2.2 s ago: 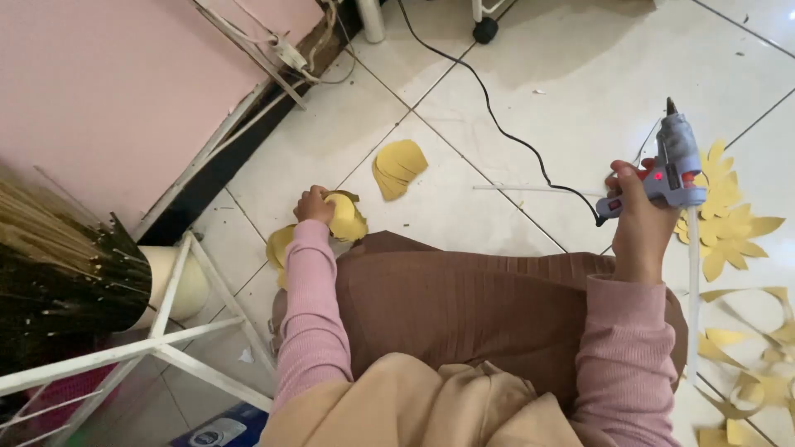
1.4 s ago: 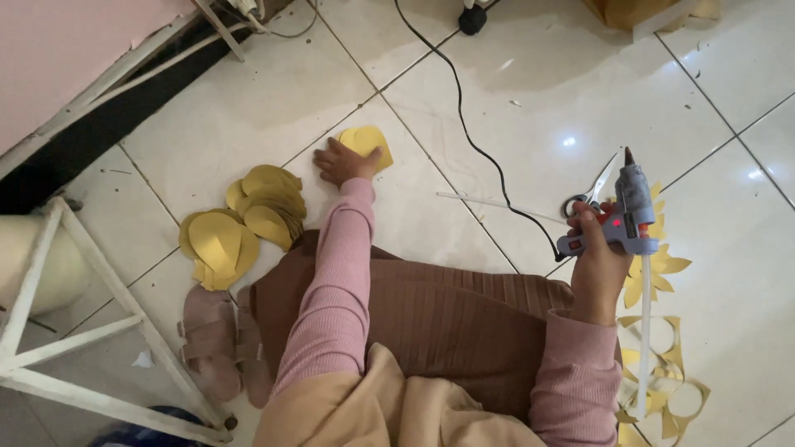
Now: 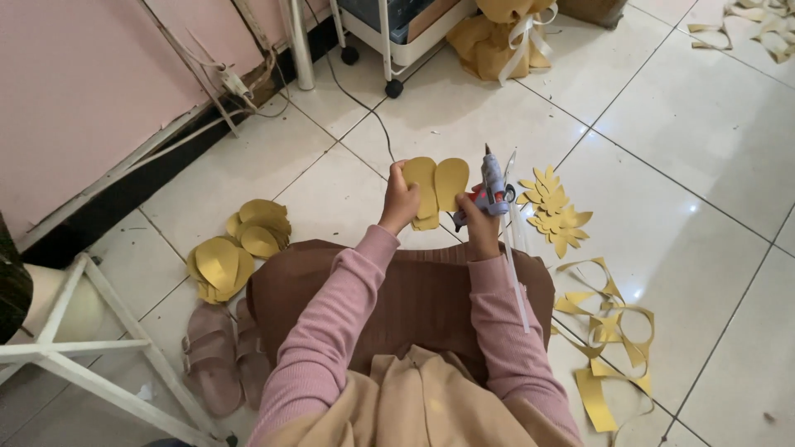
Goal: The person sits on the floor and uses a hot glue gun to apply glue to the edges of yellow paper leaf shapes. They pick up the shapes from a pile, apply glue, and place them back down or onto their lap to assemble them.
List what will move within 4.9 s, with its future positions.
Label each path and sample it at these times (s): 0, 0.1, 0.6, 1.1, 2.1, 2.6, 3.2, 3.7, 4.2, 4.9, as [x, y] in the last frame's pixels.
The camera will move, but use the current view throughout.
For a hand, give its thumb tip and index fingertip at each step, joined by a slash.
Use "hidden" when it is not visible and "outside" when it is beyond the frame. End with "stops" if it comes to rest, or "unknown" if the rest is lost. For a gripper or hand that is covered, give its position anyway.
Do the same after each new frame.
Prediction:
lavender hot glue gun: [492, 189] [496, 189] [485, 184] [504, 173] [483, 161] [502, 158] [451, 174] [449, 181] [466, 181] [498, 176]
stack of yellow paper petals: [430, 189] [420, 188] [440, 191] [471, 169] [457, 154] [475, 151] [417, 189] [395, 221] [416, 216] [402, 245]
spare translucent glue stick: [427, 182] [427, 182] [427, 182] [427, 182] [490, 215] [535, 231] hidden hidden hidden hidden
left hand: [414, 186]/[408, 164] [414, 185]/[406, 161] [434, 171]/[438, 169] [414, 202]/[417, 210] [485, 215]/[488, 212] [488, 238]/[491, 228] [387, 199]/[396, 199] [389, 214]/[381, 209] [400, 205]/[401, 205] [390, 223]/[390, 222]
right hand: [458, 193]/[472, 191] [462, 191]/[477, 189] [445, 193]/[464, 183] [468, 170]/[477, 176] [460, 159]/[475, 170] [474, 155]/[478, 169] [409, 188]/[423, 187] [416, 201]/[429, 183] [428, 199]/[442, 173] [462, 186]/[481, 165]

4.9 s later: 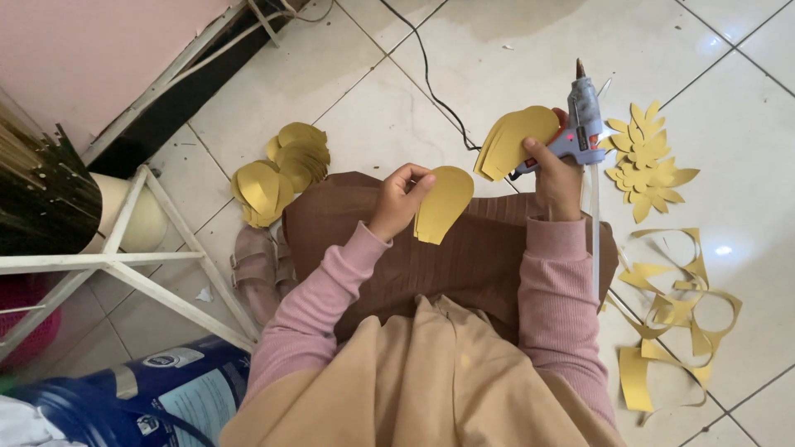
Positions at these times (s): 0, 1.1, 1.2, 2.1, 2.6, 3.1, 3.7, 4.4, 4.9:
lavender hot glue gun: [580, 127] [535, 138] [535, 139] [515, 141] [515, 141] [496, 148] [493, 150] [505, 147] [540, 139]
stack of yellow paper petals: [443, 202] [458, 197] [458, 196] [460, 187] [441, 178] [431, 175] [439, 175] [444, 172] [481, 156]
left hand: [433, 175]/[433, 173] [442, 179]/[443, 177] [443, 178]/[446, 176] [440, 163]/[444, 164] [394, 159]/[397, 164] [406, 153]/[402, 164] [411, 150]/[409, 163] [419, 158]/[410, 151] [391, 207]/[387, 193]
right hand: [528, 136]/[560, 108] [482, 158]/[508, 124] [484, 157]/[511, 123] [469, 158]/[475, 155] [469, 166]/[495, 132] [454, 167]/[477, 142] [443, 175]/[465, 145] [455, 170]/[471, 145] [486, 149]/[503, 131]

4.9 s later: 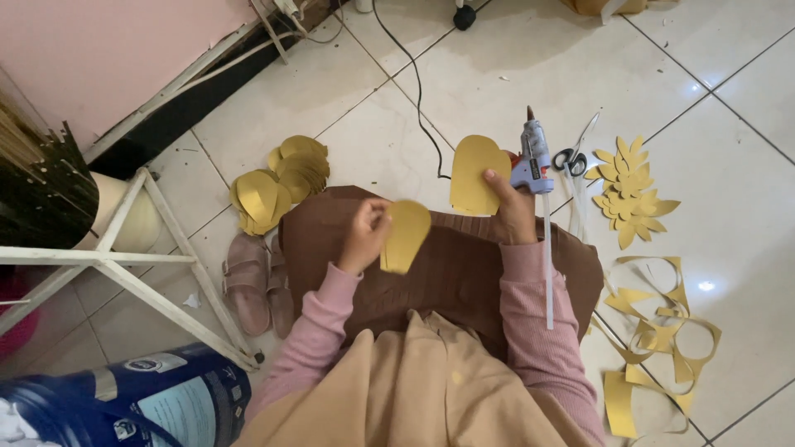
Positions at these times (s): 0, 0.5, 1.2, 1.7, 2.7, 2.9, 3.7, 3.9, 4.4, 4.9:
lavender hot glue gun: [534, 161] [520, 166] [467, 179] [519, 165] [528, 158] [533, 158] [491, 173] [523, 158] [522, 152] [530, 89]
stack of yellow paper petals: [478, 175] [469, 190] [414, 230] [417, 280] stops
single yellow paper petal: hidden hidden hidden hidden hidden hidden [445, 201] [465, 178] [470, 170] [413, 77]
left hand: [389, 219]/[387, 206] [413, 243]/[411, 229] [407, 220]/[403, 202] [406, 270]/[404, 255] [410, 264]/[392, 268] [408, 268]/[414, 254] [419, 212]/[411, 226] [424, 263]/[417, 253] [446, 180]/[448, 175] [402, 100]/[401, 100]
right hand: [483, 168]/[500, 152] [469, 185]/[490, 160] [444, 195]/[446, 182] [492, 169]/[495, 167] [502, 164]/[509, 161] [505, 164]/[512, 161] [450, 199]/[464, 184] [480, 176]/[497, 165] [478, 167]/[493, 157] [508, 107]/[515, 106]

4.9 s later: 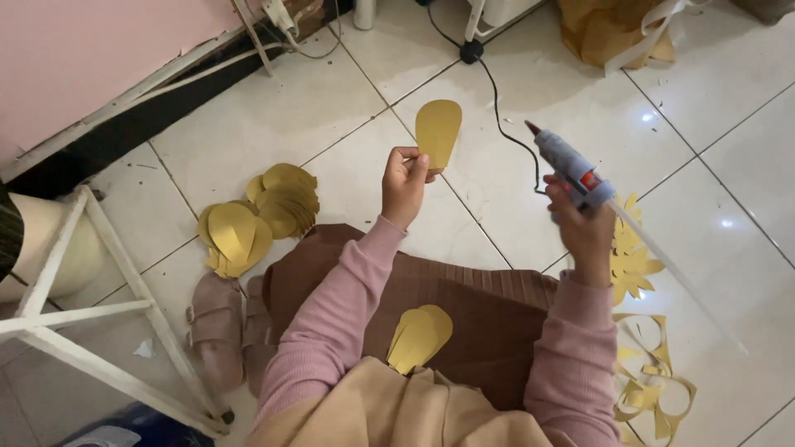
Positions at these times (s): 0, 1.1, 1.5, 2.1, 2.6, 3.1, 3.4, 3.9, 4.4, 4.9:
lavender hot glue gun: [573, 171] [494, 201] [495, 200] [494, 201] [494, 202] [531, 175] [520, 178] [517, 181] [519, 182] [511, 181]
single yellow paper petal: [437, 133] [447, 158] [448, 158] [449, 160] [448, 159] [459, 168] [473, 179] stops
left hand: [423, 157]/[420, 155] [429, 179]/[429, 171] [430, 179]/[431, 170] [431, 180]/[432, 172] [431, 179]/[431, 171] [441, 188]/[441, 181] [453, 196]/[457, 188] [465, 202]/[461, 205] [468, 201]/[465, 202] [462, 205]/[455, 214]
right hand: [547, 186]/[552, 184] [482, 208]/[496, 214] [483, 208]/[500, 219] [481, 211]/[502, 221] [481, 212]/[502, 221] [500, 191]/[513, 179] [482, 203]/[501, 185] [477, 201]/[488, 196] [481, 202]/[497, 188] [474, 207]/[487, 200]

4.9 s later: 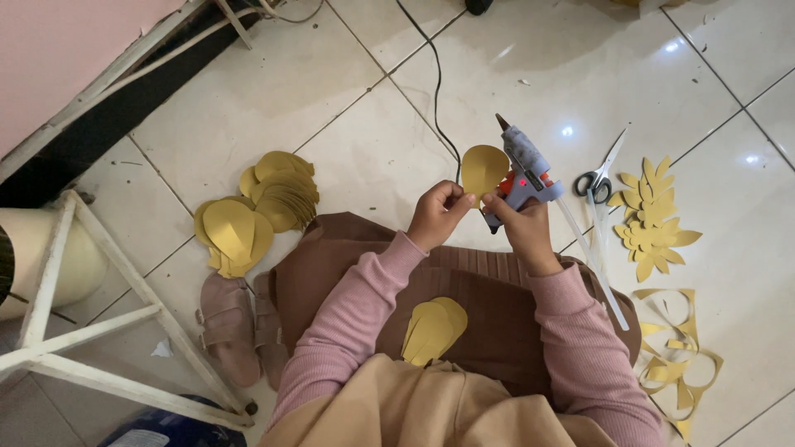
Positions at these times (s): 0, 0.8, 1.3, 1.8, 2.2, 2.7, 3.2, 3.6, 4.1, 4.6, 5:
lavender hot glue gun: [527, 166] [530, 163] [573, 155] [562, 156] [564, 155] [562, 155] [567, 175] [582, 180] [612, 169] [613, 182] [554, 216]
stack of yellow paper petals: [435, 330] [435, 330] [435, 330] [435, 330] [435, 330] [435, 330] [435, 330] [435, 330] [435, 332] [447, 352] [447, 352]
single yellow paper petal: [483, 173] [475, 179] [384, 193] [376, 197] stops
single yellow paper petal: hidden hidden hidden hidden hidden hidden hidden hidden [445, 318] [452, 333] [498, 248]
left hand: [471, 196]/[465, 205] [458, 203]/[451, 203] [418, 221]/[392, 209] [446, 310]/[444, 308] [452, 301]/[450, 300] [455, 298]/[451, 298] [430, 281]/[430, 288] [422, 306]/[432, 296] [424, 332]/[443, 315] [452, 318]/[451, 315] [518, 235]/[504, 222]
right hand: [485, 198]/[499, 188] [495, 185]/[505, 178] [540, 170]/[551, 163] [532, 173]/[542, 163] [533, 171]/[543, 161] [531, 173]/[539, 164] [541, 172]/[553, 172] [555, 174]/[568, 174] [578, 175]/[584, 169] [577, 200]/[578, 184] [510, 250]/[527, 219]

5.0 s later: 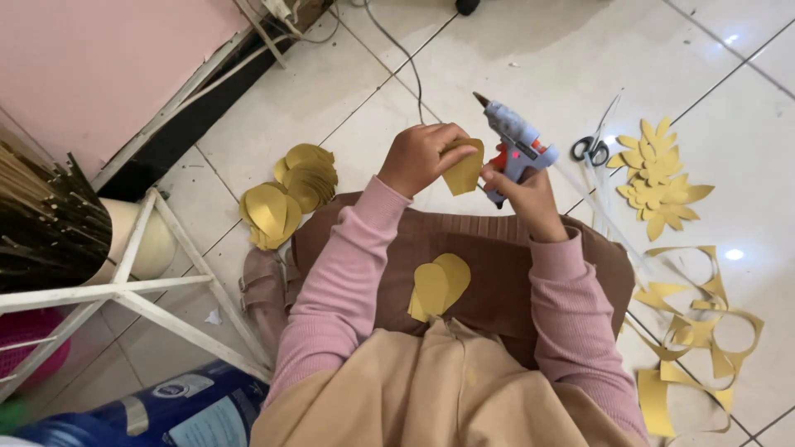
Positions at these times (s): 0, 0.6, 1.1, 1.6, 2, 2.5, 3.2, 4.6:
lavender hot glue gun: [515, 140] [551, 132] [567, 129] [600, 129] [632, 145] [543, 154] [492, 184] [517, 146]
single yellow paper petal: [463, 166] [460, 135] [464, 120] [440, 135] [427, 143] [432, 138] [427, 140] [469, 160]
left hand: [476, 150]/[467, 145] [471, 152]/[470, 147] [480, 139]/[475, 133] [454, 153]/[452, 152] [438, 160]/[437, 158] [429, 161]/[429, 160] [423, 163]/[425, 164] [458, 181]/[458, 183]
right hand: [480, 174]/[495, 149] [537, 146]/[526, 141] [563, 142]/[542, 139] [600, 144]/[573, 133] [619, 167]/[588, 149] [519, 171]/[513, 161] [483, 198]/[501, 195] [478, 182]/[492, 161]

